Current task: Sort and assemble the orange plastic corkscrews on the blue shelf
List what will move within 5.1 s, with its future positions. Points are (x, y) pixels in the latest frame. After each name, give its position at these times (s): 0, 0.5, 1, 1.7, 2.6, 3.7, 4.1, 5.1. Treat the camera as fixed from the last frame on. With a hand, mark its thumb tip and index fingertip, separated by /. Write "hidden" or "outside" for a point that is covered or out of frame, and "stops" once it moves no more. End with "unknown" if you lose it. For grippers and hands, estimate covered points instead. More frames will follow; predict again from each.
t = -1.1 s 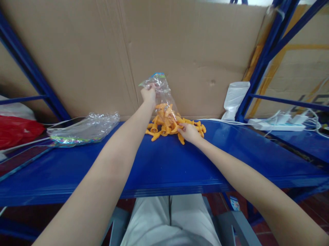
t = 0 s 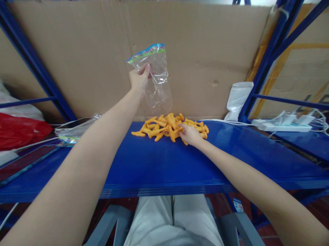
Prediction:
clear plastic bag with colorful header: (154, 79) (167, 101) (180, 124) (183, 122) (183, 122) (180, 118) (184, 124) (193, 121)
right hand: (181, 132)/(178, 125) (191, 115)/(188, 116) (196, 113)/(193, 120) (196, 125)/(196, 126) (195, 119)/(198, 120) (195, 119)/(194, 116) (197, 113)/(197, 113) (209, 107)/(207, 107)

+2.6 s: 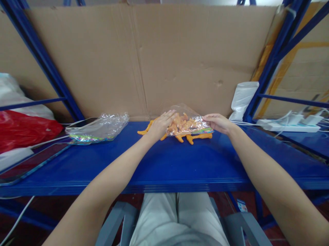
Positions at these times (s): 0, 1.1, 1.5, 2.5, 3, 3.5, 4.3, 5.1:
clear plastic bag with colorful header: (187, 122) (184, 118) (188, 123) (197, 120) (197, 120) (196, 123) (188, 132) (182, 141)
left hand: (167, 123)/(178, 115) (166, 115)/(162, 103) (173, 120)/(172, 115) (181, 129)/(178, 132) (180, 129)/(181, 134) (181, 128)/(178, 132) (174, 122)/(177, 126) (167, 121)/(170, 124)
right hand: (199, 119)/(202, 119) (199, 119)/(198, 115) (201, 112)/(202, 113) (213, 106)/(211, 107) (211, 105)/(211, 108) (207, 107)/(209, 110) (199, 114)/(201, 116) (193, 123)/(194, 123)

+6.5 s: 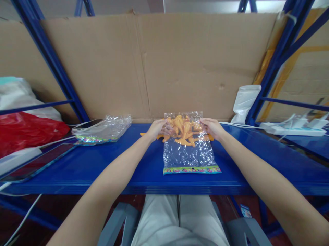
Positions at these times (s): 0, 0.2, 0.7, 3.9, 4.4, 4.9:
clear plastic bag with colorful header: (188, 143) (186, 135) (186, 126) (106, 129) stops
left hand: (168, 119)/(169, 124) (170, 122)/(170, 126) (168, 119)/(169, 121) (168, 131)/(170, 131) (171, 131)/(173, 131) (175, 125)/(176, 123)

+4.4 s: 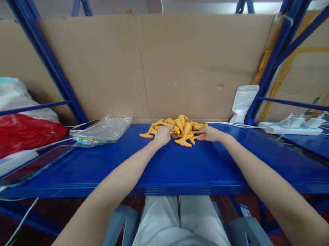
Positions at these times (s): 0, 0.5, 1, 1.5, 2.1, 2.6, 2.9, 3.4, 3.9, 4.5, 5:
orange corkscrew sheath: hidden hidden (183, 127) (190, 122) (190, 120) (190, 121) (190, 122) stops
left hand: (170, 132)/(173, 132) (174, 126)/(176, 123) (177, 120)/(178, 119) (175, 117)/(175, 122) (175, 119)/(173, 124) (178, 123)/(173, 124) stops
right hand: (196, 139)/(194, 136) (188, 131)/(184, 127) (182, 133)/(180, 128) (191, 125)/(190, 120) (190, 124)/(189, 115) (193, 123)/(191, 123) (193, 124)/(191, 120) (192, 120)/(193, 125) (192, 127)/(192, 121) (189, 123)/(192, 125) (190, 129)/(192, 121)

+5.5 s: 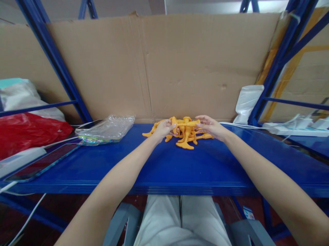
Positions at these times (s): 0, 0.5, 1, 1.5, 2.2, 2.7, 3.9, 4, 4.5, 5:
orange corkscrew sheath: (193, 123) (194, 126) (194, 125) (194, 127) (194, 126) (196, 125) (223, 128) (222, 128) (218, 121) (228, 127)
left hand: (179, 125)/(174, 124) (179, 126)/(174, 124) (178, 126)/(174, 125) (178, 126)/(174, 124) (177, 125)/(174, 124) (176, 126)/(173, 125) (178, 126)/(174, 125) (178, 126)/(174, 126) (176, 125)/(177, 127) (171, 122)/(171, 123)
right hand: (194, 124)/(195, 119) (196, 122)/(195, 122) (195, 126)/(194, 121) (195, 124)/(195, 127) (196, 121)/(194, 124) (197, 129)/(196, 122) (218, 129)/(224, 133) (217, 130)/(224, 134) (213, 123)/(211, 121) (228, 122)/(230, 117)

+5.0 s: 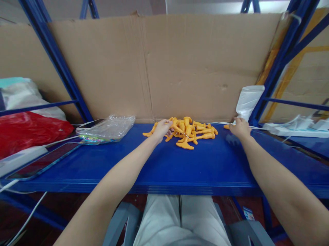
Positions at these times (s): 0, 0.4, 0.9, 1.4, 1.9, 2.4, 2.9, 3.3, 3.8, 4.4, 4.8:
orange T-handle corkscrew: (173, 124) (173, 123) (173, 123) (172, 123) (172, 123) (168, 122) (151, 124) (145, 126) (143, 127) (145, 127) (137, 127)
orange corkscrew sheath: (228, 127) (228, 127) (221, 126) (214, 122) (218, 122) stops
left hand: (171, 122)/(171, 123) (170, 120)/(171, 122) (171, 120)/(171, 123) (170, 120)/(171, 123) (170, 121)/(171, 123) (167, 117)/(167, 121) (149, 117)/(149, 121) (145, 122)/(145, 123) (144, 131)/(141, 124) (147, 129)/(147, 127) (146, 129)/(144, 129)
right hand: (228, 123)/(231, 117) (227, 129)/(226, 124) (220, 128)/(223, 127) (213, 124)/(214, 123) (214, 125)/(219, 124) (216, 125)/(220, 124) (220, 124)/(224, 122) (227, 125)/(228, 124) (226, 127)/(226, 124) unknown

